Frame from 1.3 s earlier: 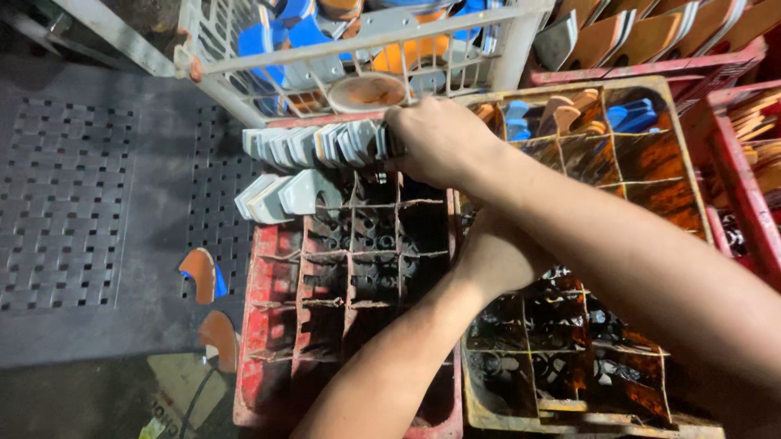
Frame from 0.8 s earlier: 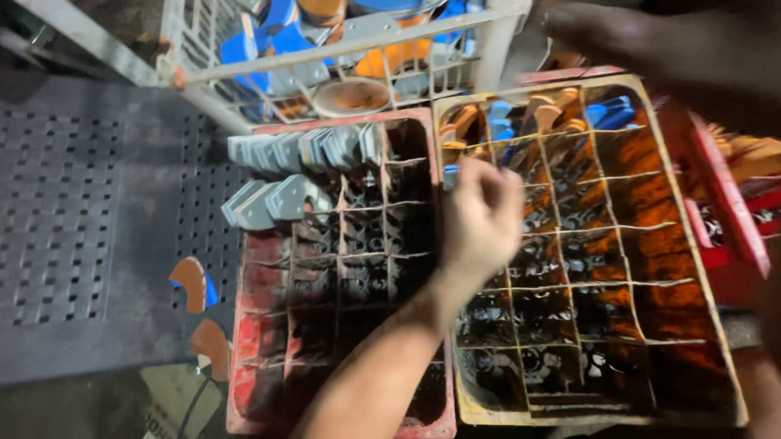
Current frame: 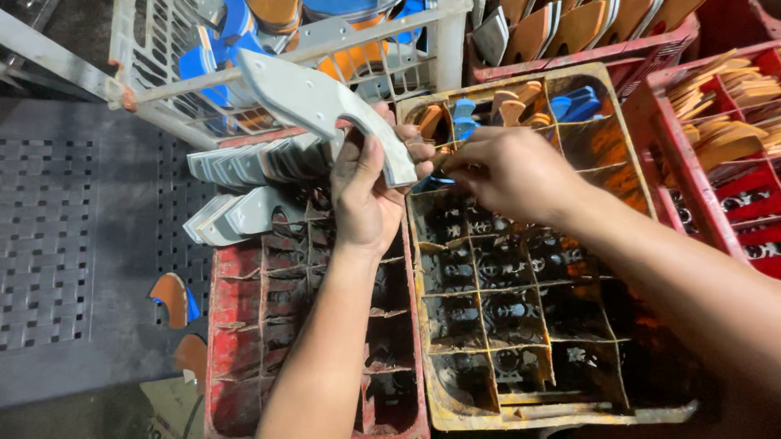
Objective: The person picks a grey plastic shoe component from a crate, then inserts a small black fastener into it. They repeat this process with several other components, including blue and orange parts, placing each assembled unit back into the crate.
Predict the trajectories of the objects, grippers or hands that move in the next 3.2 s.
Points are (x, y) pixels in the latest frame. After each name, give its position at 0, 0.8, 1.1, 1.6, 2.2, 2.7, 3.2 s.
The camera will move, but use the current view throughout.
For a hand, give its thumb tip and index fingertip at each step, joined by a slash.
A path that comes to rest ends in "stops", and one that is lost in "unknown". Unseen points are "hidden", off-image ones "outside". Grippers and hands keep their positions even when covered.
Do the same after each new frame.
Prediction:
grey curved plastic shoe component stack: (327, 110) (366, 116) (494, 163) (512, 169) (530, 176) stops
blue curved plastic piece: (437, 182) (435, 144) (529, 143) (619, 197) (565, 218) (556, 224) (554, 228)
left hand: (369, 141)/(382, 111) (396, 142)/(408, 127) (496, 187)/(506, 172) (535, 204)/(552, 194) (545, 214)/(556, 204) (547, 221)/(555, 207) (547, 225)/(555, 217)
right hand: (458, 180)/(449, 167) (458, 124)/(465, 124) (567, 120)/(565, 129) (618, 190)/(618, 146) (564, 209)/(567, 173) (559, 207)/(556, 176) (556, 206)/(550, 182)

